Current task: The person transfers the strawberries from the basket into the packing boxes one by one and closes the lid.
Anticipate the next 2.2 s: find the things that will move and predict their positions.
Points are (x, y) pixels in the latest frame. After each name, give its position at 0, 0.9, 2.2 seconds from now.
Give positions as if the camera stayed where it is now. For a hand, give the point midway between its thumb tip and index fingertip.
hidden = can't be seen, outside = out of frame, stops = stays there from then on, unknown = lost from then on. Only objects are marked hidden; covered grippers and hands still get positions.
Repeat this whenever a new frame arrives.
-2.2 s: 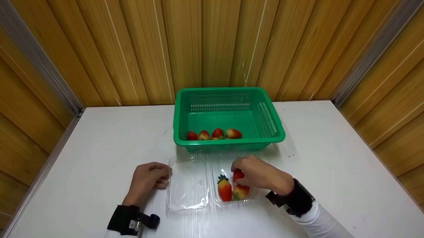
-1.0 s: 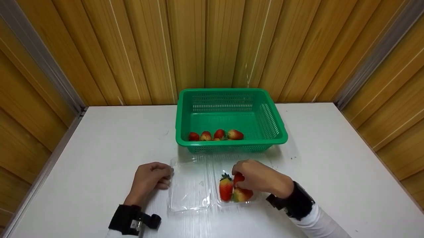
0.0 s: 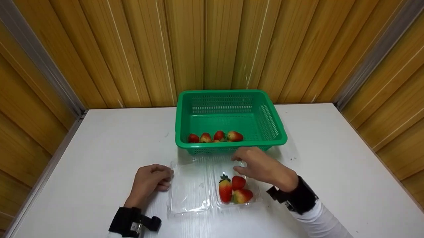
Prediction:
right hand: (236, 168) (232, 144) (234, 130)

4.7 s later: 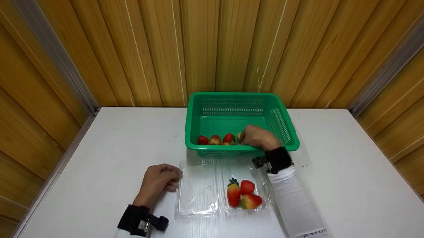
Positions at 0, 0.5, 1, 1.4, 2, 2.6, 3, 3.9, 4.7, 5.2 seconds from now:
leafy red and yellow strawberry: hidden hidden hidden hidden hidden hidden (243, 140) (251, 134) (252, 137) (250, 144)
right hand: (245, 150) (247, 149) (244, 149) (243, 149) (247, 148) (243, 145) (248, 144) (257, 138) (256, 142) (251, 148)

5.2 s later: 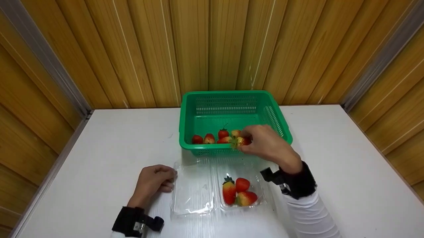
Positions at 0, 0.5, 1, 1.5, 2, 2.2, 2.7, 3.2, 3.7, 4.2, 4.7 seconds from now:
leafy red and yellow strawberry: (242, 141) (244, 150) (240, 157) (232, 163) (228, 167) (227, 168) (228, 170) (228, 172) (228, 174) stops
right hand: (244, 146) (246, 155) (242, 163) (238, 170) (235, 174) (235, 174) (235, 176) (236, 177) (235, 178) (235, 178) (237, 171)

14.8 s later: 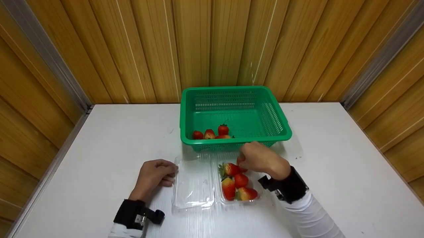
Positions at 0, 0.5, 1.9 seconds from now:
right hand: (251, 166) (252, 166) (237, 136)

